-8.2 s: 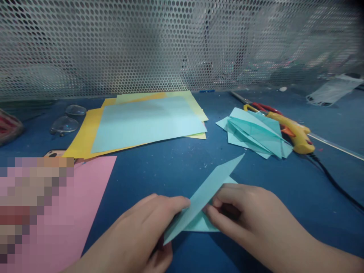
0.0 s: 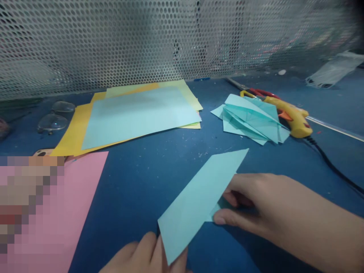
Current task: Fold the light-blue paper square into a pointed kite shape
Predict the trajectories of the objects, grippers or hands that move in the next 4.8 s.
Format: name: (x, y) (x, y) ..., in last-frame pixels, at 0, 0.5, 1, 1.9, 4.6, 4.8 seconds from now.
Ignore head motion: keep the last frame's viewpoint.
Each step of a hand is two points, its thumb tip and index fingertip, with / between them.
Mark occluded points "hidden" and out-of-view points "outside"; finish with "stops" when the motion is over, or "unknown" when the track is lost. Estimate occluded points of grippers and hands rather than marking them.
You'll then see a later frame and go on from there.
light-blue folded paper square: (198, 201) (198, 195) (203, 210) (188, 216) (191, 219) (192, 221)
right hand: (225, 208)/(243, 210) (222, 183)/(211, 189) (212, 200)/(195, 169) (208, 202)/(177, 197) (211, 215)/(177, 204) (207, 213)/(176, 200)

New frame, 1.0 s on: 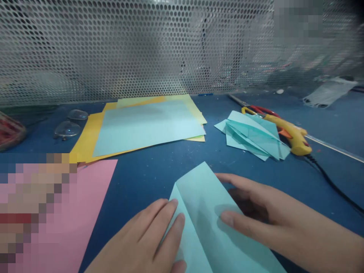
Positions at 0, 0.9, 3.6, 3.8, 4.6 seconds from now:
light-blue folded paper square: (210, 224) (195, 229) (198, 232) (198, 234) (201, 238)
left hand: (175, 247)/(180, 220) (173, 238)/(183, 213) unknown
right hand: (219, 213)/(201, 181) (215, 215)/(184, 209) (217, 229)/(184, 215) (214, 227)/(182, 212) (214, 226)/(183, 212)

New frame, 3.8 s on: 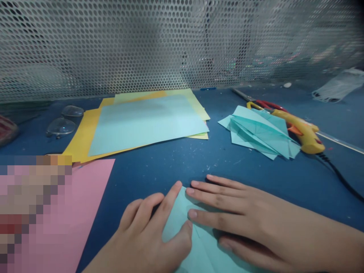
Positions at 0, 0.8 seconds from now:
left hand: (173, 237)/(186, 225) (180, 241)/(210, 227)

